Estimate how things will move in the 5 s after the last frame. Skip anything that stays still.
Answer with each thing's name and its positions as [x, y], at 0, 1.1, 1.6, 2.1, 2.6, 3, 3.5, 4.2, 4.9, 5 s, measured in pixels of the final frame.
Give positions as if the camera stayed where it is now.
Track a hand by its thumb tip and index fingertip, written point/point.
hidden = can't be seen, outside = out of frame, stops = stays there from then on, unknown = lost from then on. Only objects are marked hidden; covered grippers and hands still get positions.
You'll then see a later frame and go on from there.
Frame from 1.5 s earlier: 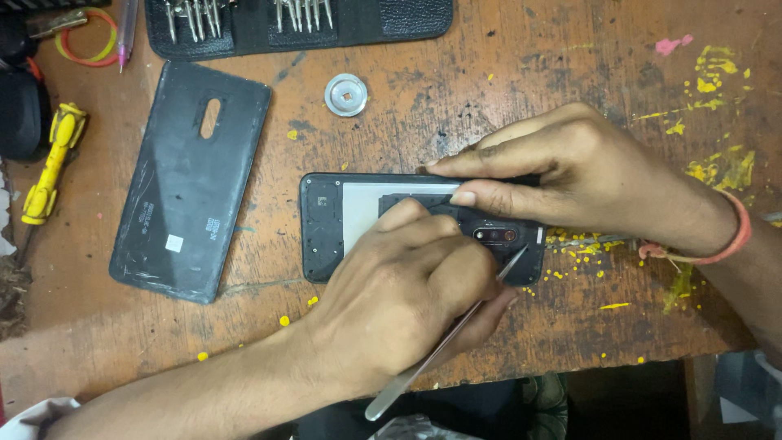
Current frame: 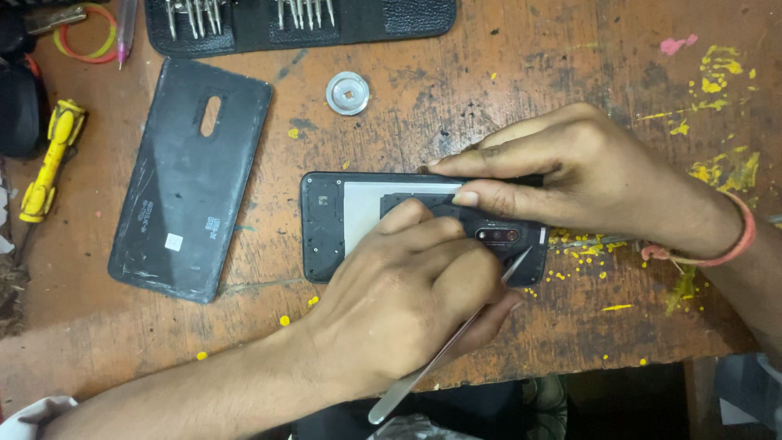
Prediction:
metal tweezers: [453, 337] [450, 334] [452, 332] [450, 333] [454, 335] [452, 332] [455, 332] [533, 378] [514, 365] [511, 363]
left hand: [508, 302]/[466, 300] [508, 286]/[470, 291] [507, 288]/[469, 294] [508, 286]/[471, 296] [516, 306]/[471, 300] [512, 307]/[475, 295] [511, 293]/[469, 294] [507, 427]/[513, 412] [478, 415]/[457, 398] [486, 412]/[478, 381]
right hand: [477, 210]/[449, 179] [475, 209]/[450, 178] [477, 209]/[449, 178] [475, 206]/[449, 175] [475, 198]/[449, 176] [475, 197]/[448, 175] [474, 199]/[450, 177] [475, 196]/[446, 173] [489, 200]/[457, 170] [493, 199]/[457, 171]

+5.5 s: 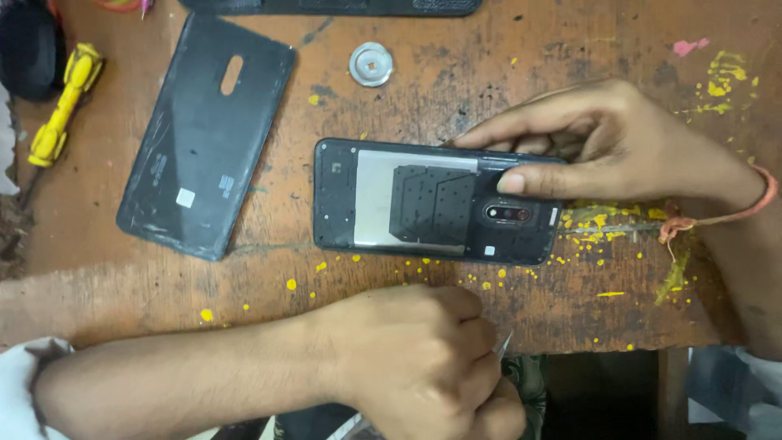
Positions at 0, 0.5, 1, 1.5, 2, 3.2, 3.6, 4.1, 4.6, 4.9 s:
black smartphone with exposed battery: [437, 202] [437, 208] [441, 206] [439, 204] [437, 208] [494, 208] [542, 199] [489, 215] [476, 253] [469, 260]
metal tweezers: [501, 352] [493, 363] [498, 358] [495, 350] [496, 357] [360, 200] [352, 184] [297, 177] [314, 190] [322, 193]
left hand: [481, 413]/[443, 388] [493, 429]/[439, 399] [480, 417]/[441, 393] [478, 405]/[440, 377] [464, 413]/[447, 384] [363, 309]/[401, 142] [391, 276]/[369, 103] [353, 170]/[356, 90] [364, 197]/[380, 125] [374, 193]/[386, 127]
right hand: [515, 193]/[479, 150] [515, 191]/[484, 155] [516, 189]/[482, 154] [515, 186]/[483, 150] [513, 193]/[475, 153] [570, 166]/[520, 143] [604, 185]/[540, 139] [512, 247]/[500, 181] [504, 283]/[481, 215] [521, 260]/[485, 207]

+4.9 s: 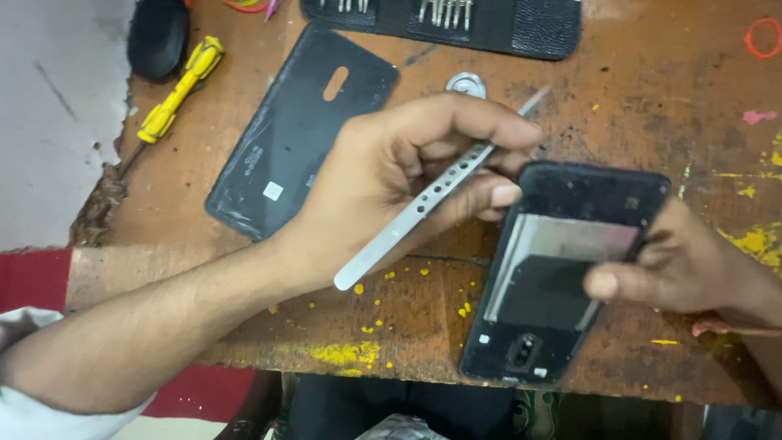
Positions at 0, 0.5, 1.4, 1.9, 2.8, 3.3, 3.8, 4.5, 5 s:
black smartphone with exposed battery: [556, 275] [559, 240] [548, 235] stops
metal tweezers: [441, 188] [484, 236] [517, 255] [519, 251] [510, 254] [515, 252] stops
left hand: [493, 195]/[517, 137] [534, 210]/[550, 151] [569, 243]/[546, 216] [571, 243]/[551, 220] [568, 248]/[547, 231] [573, 241]/[554, 218] [580, 250]/[559, 228] [578, 252]/[555, 230] [577, 241]/[558, 219]
right hand: [595, 287]/[559, 232] [580, 257]/[560, 191] [558, 288]/[555, 141] [552, 294]/[560, 145] [553, 298]/[557, 148] [550, 296]/[557, 148] [553, 296]/[560, 144] stops

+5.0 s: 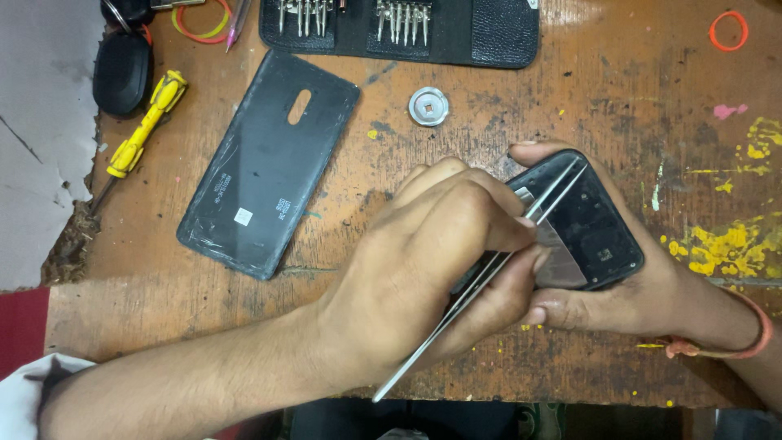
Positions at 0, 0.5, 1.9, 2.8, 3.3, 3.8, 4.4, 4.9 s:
metal tweezers: [481, 279] [477, 281] [475, 276] [477, 275] [478, 275] [480, 283] [481, 282] [493, 301]
left hand: [543, 269]/[519, 249] [540, 277]/[510, 262] [528, 270]/[511, 253] [526, 272]/[513, 260] [526, 268]/[508, 255] [530, 278]/[520, 263] [523, 275]/[508, 268] [516, 297]/[514, 293]

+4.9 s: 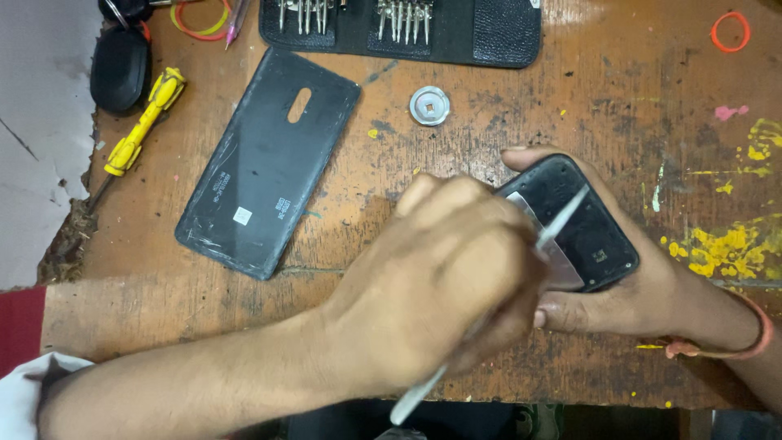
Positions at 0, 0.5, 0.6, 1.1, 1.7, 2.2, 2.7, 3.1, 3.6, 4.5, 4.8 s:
black smartphone with exposed battery: [522, 257] [523, 257] [523, 259] [518, 257] [517, 256] [498, 253] [500, 254] [501, 256] [496, 255] [504, 250] [505, 250]
metal tweezers: [492, 302] [483, 306] [480, 313] [469, 321] [474, 314] [478, 298] [491, 307] [486, 300] [484, 306] [465, 289] [460, 287]
left hand: [515, 297]/[514, 294] [530, 311]/[521, 272] [516, 317]/[504, 282] [510, 310]/[491, 293] [522, 275]/[499, 271] [529, 257]/[523, 253] [553, 279]/[539, 276] [539, 288]/[511, 274] [532, 303]/[509, 291] [508, 252]/[501, 252] [504, 250]/[491, 253]
right hand: [533, 318]/[521, 154] [541, 318]/[533, 166] [537, 319]/[535, 165] [538, 313]/[535, 170] [529, 319]/[533, 156] [537, 310]/[547, 139] [526, 302]/[543, 137] [521, 307]/[538, 140] [523, 306]/[530, 141] [516, 310]/[527, 144] [521, 308]/[522, 147]

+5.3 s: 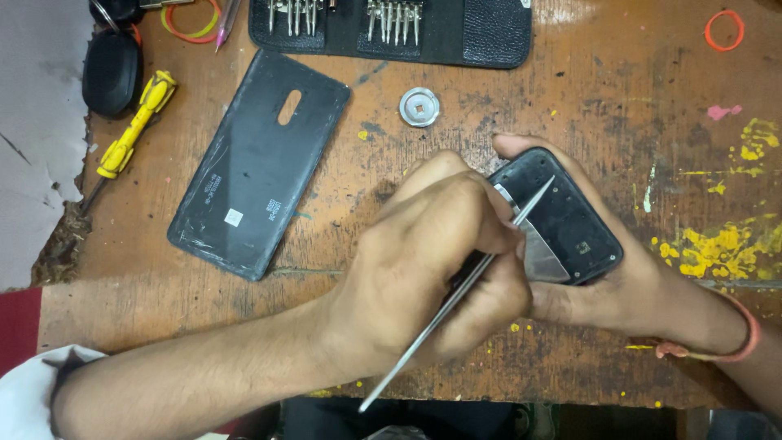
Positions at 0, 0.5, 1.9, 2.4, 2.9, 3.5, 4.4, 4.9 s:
black smartphone with exposed battery: [501, 249] [500, 251] [510, 252] [567, 307] [601, 289] [598, 292] [592, 293] [577, 298]
metal tweezers: [461, 291] [453, 296] [441, 299] [429, 310] [424, 276] [418, 260] [422, 243] [446, 306]
left hand: [500, 254]/[492, 254] [498, 257]/[486, 258] [484, 262]/[469, 263] [511, 284]/[481, 276] [509, 261]/[489, 251] [512, 264]/[495, 249] [497, 242]/[490, 234] [548, 279]/[518, 268]
right hand: [520, 306]/[517, 145] [518, 309]/[515, 147] [520, 306]/[518, 147] [588, 293]/[538, 256] [633, 239]/[566, 214] [627, 236]/[572, 205] [626, 234]/[577, 199] [604, 246]/[554, 207]

